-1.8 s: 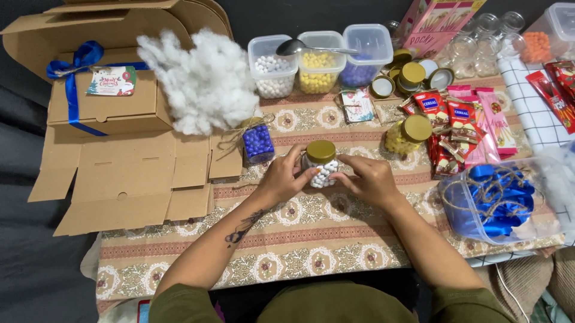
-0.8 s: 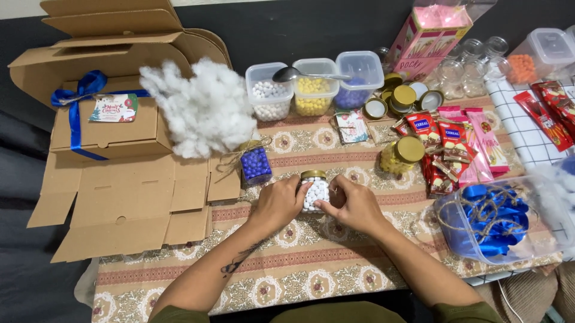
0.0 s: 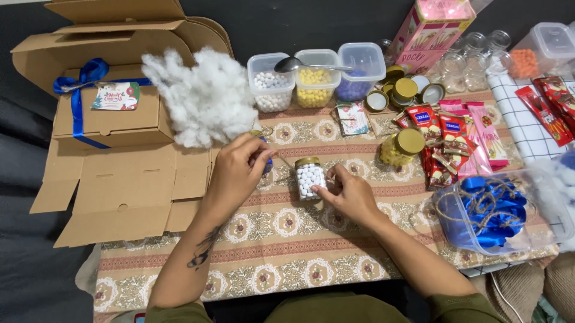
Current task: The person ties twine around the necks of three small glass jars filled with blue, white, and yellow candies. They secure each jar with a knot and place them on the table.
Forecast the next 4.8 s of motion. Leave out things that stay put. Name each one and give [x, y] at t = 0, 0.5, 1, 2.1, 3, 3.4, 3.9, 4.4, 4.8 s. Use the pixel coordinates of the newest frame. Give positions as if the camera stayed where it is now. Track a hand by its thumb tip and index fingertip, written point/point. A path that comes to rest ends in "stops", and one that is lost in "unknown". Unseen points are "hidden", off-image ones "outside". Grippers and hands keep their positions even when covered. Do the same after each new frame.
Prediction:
piece of jute twine: [283, 160] [308, 168] [311, 169] [312, 142] [317, 146] [316, 142] [307, 163] stops
left hand: [272, 153]/[269, 154] [281, 129]/[275, 130] [303, 126]/[304, 124] [310, 125]/[312, 122] [315, 127]/[318, 130] [301, 142]/[298, 151] [272, 190]/[275, 166] [290, 171]/[297, 167] [289, 172]/[298, 172]
right hand: [317, 192]/[328, 186] [360, 149]/[354, 146] [344, 112]/[330, 118] [319, 125]/[318, 126] [315, 127]/[298, 123] [330, 130]/[327, 128] [361, 156]/[354, 150] [313, 166]/[316, 162] [316, 169]/[320, 168]

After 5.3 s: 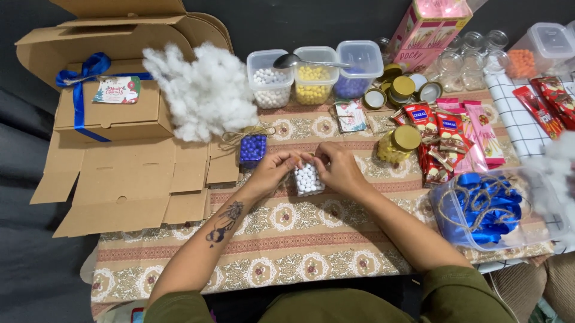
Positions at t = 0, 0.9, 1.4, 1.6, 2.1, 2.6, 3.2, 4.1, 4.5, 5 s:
left hand: [300, 156]/[304, 168] [303, 160]/[309, 156] [299, 161]/[309, 160] [300, 163]/[311, 159] [299, 170]/[309, 159] [302, 164]/[306, 162] [304, 160]/[307, 170] [306, 162]/[299, 161] [302, 164]/[298, 157] [298, 168]/[307, 158]
right hand: [315, 163]/[318, 163] [312, 159]/[313, 150] [304, 167]/[305, 160] [304, 168]/[305, 162] [309, 160]/[306, 167] [305, 159]/[305, 157] [308, 159]/[307, 163] [307, 160]/[312, 161] [304, 165]/[305, 165] [310, 154]/[306, 157]

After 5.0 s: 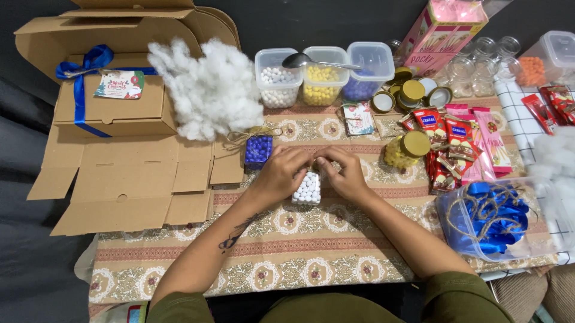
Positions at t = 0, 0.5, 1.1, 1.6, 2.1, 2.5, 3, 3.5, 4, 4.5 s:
piece of jute twine: [312, 163] [310, 165] [304, 169] [303, 169] [301, 169] [294, 172] [294, 170] [296, 170] [294, 167] [299, 165]
left hand: [304, 171]/[313, 161] [309, 167]/[307, 173] [288, 170]/[286, 171] [287, 175]/[292, 164] [282, 179]/[295, 172] [276, 181]/[292, 168] [278, 178]/[291, 168] [286, 178]/[290, 172] [292, 176]/[292, 164] [295, 173]/[294, 169]
right hand: [317, 157]/[313, 160] [314, 165]/[312, 164] [321, 178]/[323, 177] [317, 172]/[316, 158] [308, 180]/[301, 155] [310, 175]/[302, 165] [320, 179]/[295, 174] [309, 173]/[304, 149] [301, 166]/[296, 154] [304, 165]/[306, 161]

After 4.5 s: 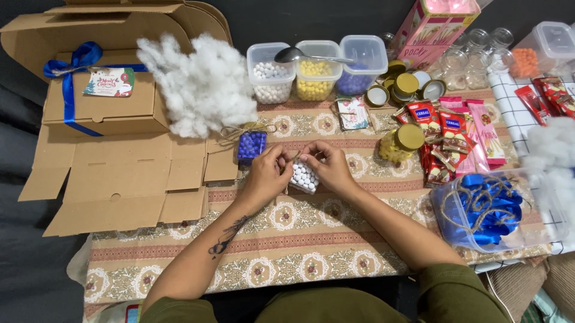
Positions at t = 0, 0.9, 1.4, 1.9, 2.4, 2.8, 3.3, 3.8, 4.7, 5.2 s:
piece of jute twine: [294, 160] [294, 169] [297, 171] [297, 165] [293, 164] [292, 164] [295, 160] [295, 159] [296, 157] [295, 162]
left hand: [289, 168]/[288, 164] [296, 189]/[287, 177] [296, 190]/[288, 189] [288, 181]/[286, 184] [285, 169]/[284, 168] [283, 165]/[277, 156] [286, 164]/[280, 160] [288, 167]/[281, 158] [290, 172]/[297, 167] [288, 172]/[297, 167]
right hand: [298, 160]/[300, 155] [305, 160]/[303, 157] [307, 156]/[305, 155] [310, 153]/[310, 155] [310, 152]/[307, 148] [299, 153]/[298, 138] [308, 153]/[308, 135] [306, 152]/[311, 138] [297, 173]/[304, 169] [297, 179]/[302, 179]

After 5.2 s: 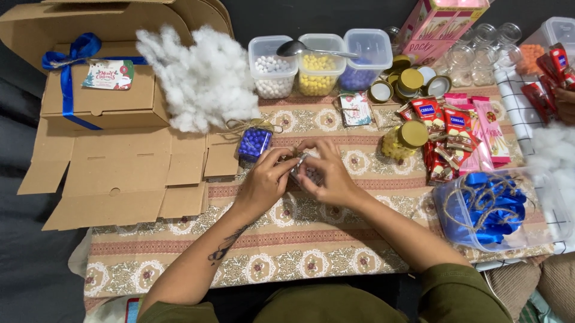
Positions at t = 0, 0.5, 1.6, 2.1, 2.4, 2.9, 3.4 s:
glass jar of white candies: [306, 172] [306, 171] [303, 173] [303, 173] [303, 173] [300, 146] [293, 138]
piece of jute twine: [296, 158] [295, 160] [296, 155] [293, 156] [289, 125] stops
left hand: [289, 168]/[299, 163] [288, 170]/[287, 167] [283, 165]/[282, 148] [285, 163]/[284, 144] [254, 160]/[263, 137] [265, 159]/[265, 141] [282, 162]/[289, 150]
right hand: [299, 176]/[303, 175] [306, 153]/[304, 152] [306, 153]/[305, 144] [308, 156]/[300, 142] [317, 205]/[292, 145] [308, 168]/[313, 116] [302, 160]/[319, 115]

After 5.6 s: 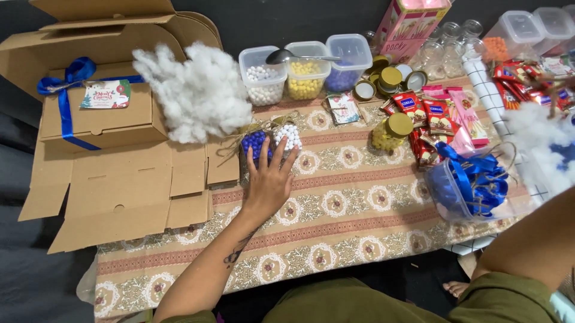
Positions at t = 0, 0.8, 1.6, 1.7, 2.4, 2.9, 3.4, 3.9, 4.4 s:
glass jar of yellow candies: [393, 132] [393, 132] [390, 134] [387, 134] [343, 194] [325, 191] [323, 188] [319, 186] [315, 186]
piece of jute twine: hidden [328, 153] [329, 165] [329, 165] [323, 173] [358, 150] [367, 158] stops
left hand: [291, 175]/[298, 149] [305, 159]/[316, 161] [303, 184]/[304, 183] [304, 183]/[304, 181] [304, 184]/[311, 180] [310, 191]/[315, 178] [319, 197]/[311, 173] [316, 188]/[300, 181] [311, 185]/[297, 182]

